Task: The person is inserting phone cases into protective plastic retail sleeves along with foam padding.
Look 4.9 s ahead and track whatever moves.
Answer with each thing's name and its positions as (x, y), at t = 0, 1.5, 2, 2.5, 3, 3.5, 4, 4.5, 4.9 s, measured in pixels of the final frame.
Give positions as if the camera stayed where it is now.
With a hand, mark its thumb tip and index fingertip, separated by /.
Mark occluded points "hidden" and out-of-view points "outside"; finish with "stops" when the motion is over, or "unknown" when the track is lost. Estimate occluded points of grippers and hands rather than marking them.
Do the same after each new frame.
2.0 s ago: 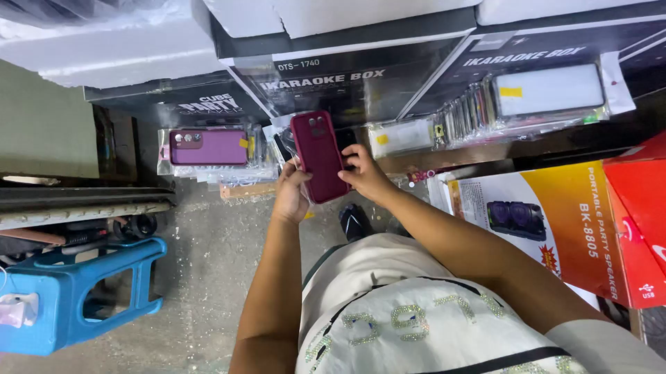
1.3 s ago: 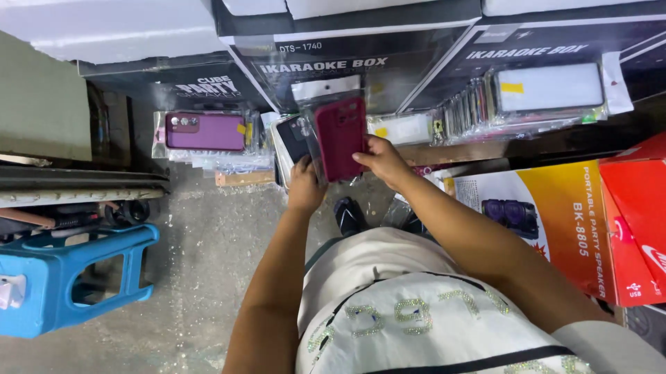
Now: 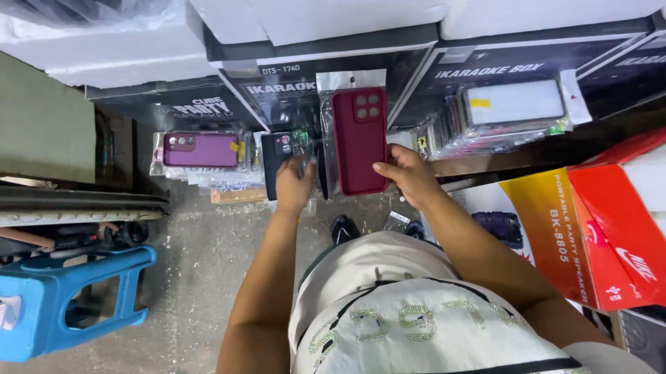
maroon phone case: (360, 141) (627, 223) (607, 220) (537, 189) (505, 204) (502, 206) (500, 208) (487, 191) (474, 170)
clear plastic sleeve with white header: (352, 130) (631, 205) (611, 205) (534, 181) (495, 190) (491, 197) (492, 199) (483, 182) (465, 165)
white foam pad: hidden outside outside (590, 222) (514, 205) (502, 206) (500, 208) (487, 191) (474, 170)
left hand: (314, 163)/(303, 155) (591, 250)/(613, 209) (573, 245)/(595, 208) (518, 205)/(523, 189) (473, 204)/(482, 193) (471, 208)/(478, 192) (469, 209)/(478, 192) (464, 194)/(472, 174) (453, 179)/(461, 161)
right hand: (376, 166)/(372, 159) outside outside (637, 212)/(665, 193) (534, 175)/(557, 157) (523, 168)/(536, 146) (527, 164)/(531, 150) (543, 164)/(556, 140) (491, 218)/(506, 177)

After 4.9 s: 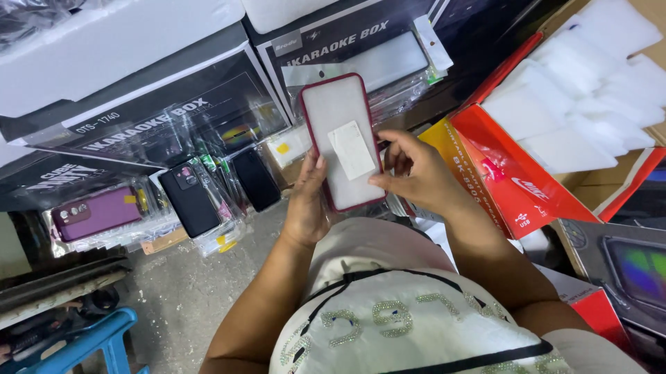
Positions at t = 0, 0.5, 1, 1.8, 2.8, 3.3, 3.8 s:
maroon phone case: (342, 142) (384, 150) (379, 202) (377, 183) (352, 181) (332, 181) (287, 193)
clear plastic sleeve with white header: (333, 140) (280, 119) (256, 137) (245, 134) (221, 151) (242, 144) (212, 155)
white foam pad: (342, 142) (386, 148) (379, 202) (377, 183) (352, 181) (332, 181) (287, 193)
left hand: (322, 159)/(331, 136) (276, 155)/(282, 126) (246, 171)/(258, 143) (299, 176)/(288, 144) (287, 175)/(276, 147) (310, 182)/(308, 161) (243, 188)/(244, 170)
right hand: (373, 183)/(377, 137) (408, 140)/(405, 129) (375, 184)/(374, 176) (383, 164)/(382, 160) (364, 163)/(365, 157) (353, 166)/(357, 144) (338, 231)/(309, 195)

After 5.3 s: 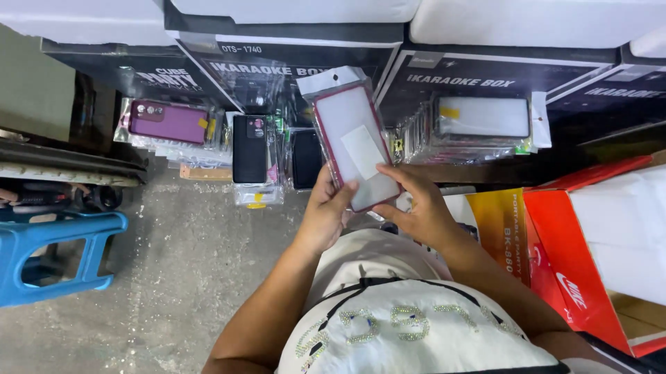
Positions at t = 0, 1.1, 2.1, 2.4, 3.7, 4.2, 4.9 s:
maroon phone case: (356, 148) (359, 141) (473, 158) (514, 119) stops
clear plastic sleeve with white header: (351, 137) (353, 133) (482, 156) (520, 120) stops
white foam pad: (356, 148) (359, 141) (473, 158) (514, 119) stops
plain black phone case: (306, 159) (306, 159) (306, 159) (306, 159) (306, 159) (306, 159) (326, 156)
clear plastic sleeve with white header: (306, 162) (306, 162) (306, 162) (306, 162) (306, 162) (306, 162) (325, 161)
left hand: (353, 182)/(350, 157) (364, 198)/(351, 199) (383, 161)/(381, 139) (447, 169)/(445, 122) (338, 201)/(316, 171) (334, 215)/(333, 202) (333, 204)/(324, 202)
right hand: (374, 212)/(379, 168) (394, 191)/(395, 186) (504, 168)/(498, 164) (511, 162)/(536, 148) (363, 204)/(358, 189) (334, 197)/(339, 185) (337, 177)/(344, 178)

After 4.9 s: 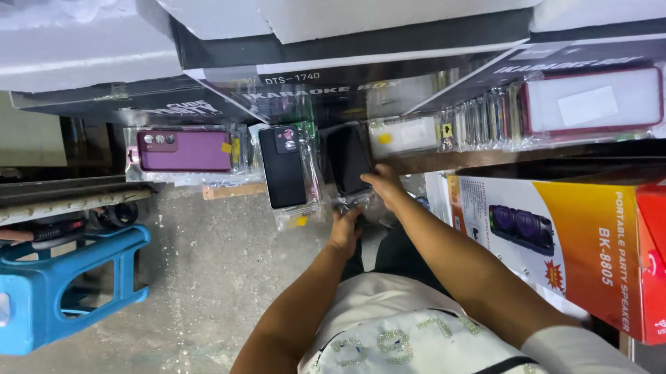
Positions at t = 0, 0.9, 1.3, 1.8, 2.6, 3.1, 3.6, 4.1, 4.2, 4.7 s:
plain black phone case: (349, 159) (287, 160) (297, 158) (390, 176) outside outside outside (610, 260) (618, 263) (610, 271)
clear plastic sleeve with white header: (349, 166) (280, 166) (275, 169) (382, 171) outside outside outside outside outside outside
white foam pad: hidden hidden hidden hidden outside outside outside outside outside (617, 269)
left hand: (359, 208)/(349, 203) (274, 198)/(248, 180) (270, 186)/(275, 181) (365, 185)/(369, 160) outside outside (629, 233)/outside (540, 200)/(572, 207) (545, 202)/(580, 211) (548, 213)/(579, 223)
right hand: (361, 176)/(368, 177) (318, 168)/(319, 165) (330, 170)/(323, 168) (395, 194)/(415, 202) outside outside outside outside outside outside

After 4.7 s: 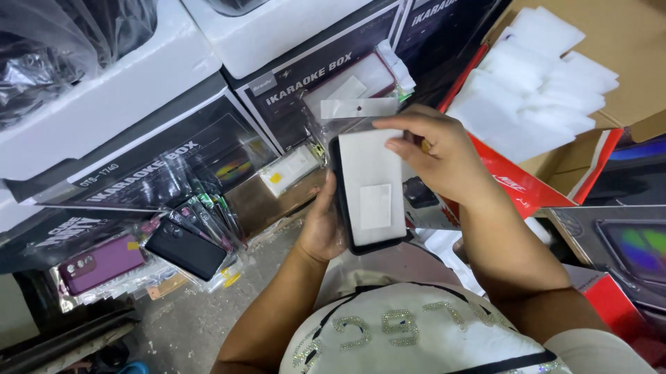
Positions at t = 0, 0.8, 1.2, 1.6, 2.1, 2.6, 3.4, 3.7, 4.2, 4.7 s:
plain black phone case: (359, 192) (278, 226) (277, 251) (277, 267) (262, 228) (242, 205) stops
clear plastic sleeve with white header: (363, 171) (288, 214) (285, 243) (292, 262) (282, 229) (263, 207) hidden hidden hidden hidden
white foam pad: (373, 187) (306, 188) (242, 217) (225, 254) (211, 248) (205, 248) (193, 244) (201, 243) (297, 187) (325, 180)
black astronaut-print phone case: (186, 250) (186, 250) (186, 250) (186, 250) (180, 243) (178, 235) (159, 243) (163, 248) (276, 183) (322, 180)
clear plastic sleeve with pink tag: (202, 249) (202, 249) (202, 249) (202, 249) (192, 247) (190, 238) (175, 248) (159, 259) (263, 190) (305, 182)
left hand: (327, 171)/(371, 165) (275, 214)/(297, 206) (262, 235)/(276, 225) (276, 252)/(283, 247) (279, 233)/(282, 224) (274, 202)/(260, 202) (264, 268)/(260, 258) (166, 282)/(113, 278) (274, 196)/(272, 176) (312, 191)/(312, 171)
right hand: (389, 145)/(379, 125) (321, 150)/(314, 137) (258, 197)/(251, 183) (208, 238)/(206, 231) (194, 233)/(191, 225) (195, 231)/(189, 221) (178, 231)/(171, 225) (191, 234)/(181, 228) (289, 158)/(286, 141) (316, 147)/(321, 119)

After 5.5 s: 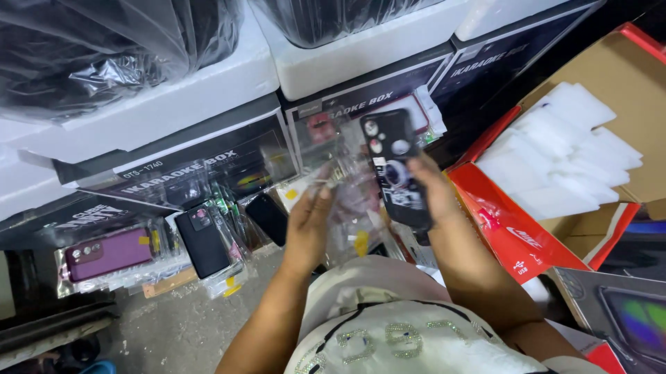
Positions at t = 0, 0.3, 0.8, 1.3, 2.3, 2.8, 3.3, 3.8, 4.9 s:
white foam pad: hidden hidden hidden hidden hidden (321, 191) (280, 210) (231, 287) (228, 285)
black astronaut-print phone case: (398, 169) (431, 167) (430, 167) (430, 162) (387, 178) (320, 192) (278, 210) (231, 287) (228, 285)
clear plastic sleeve with pink tag: (338, 187) (320, 190) (330, 186) (332, 187) (341, 186) (287, 206) (263, 221) (225, 295) (223, 295)
green patterned phone case with black interior: (203, 240) (203, 240) (203, 240) (203, 240) (203, 240) (203, 240) (203, 240) (207, 232) (208, 222)
left hand: (329, 193)/(332, 166) (302, 190)/(314, 174) (313, 190)/(322, 168) (315, 189)/(326, 170) (327, 188)/(332, 162) (300, 198)/(299, 187) (271, 215)/(275, 208) (220, 295)/(219, 287) (217, 295)/(218, 290)
right hand: (413, 163)/(382, 145) (476, 152)/(409, 127) (479, 156)/(408, 134) (476, 152)/(408, 127) (382, 186)/(386, 154) (346, 198)/(341, 173) (294, 218)/(288, 186) (224, 235)/(235, 230) (224, 218)/(217, 246)

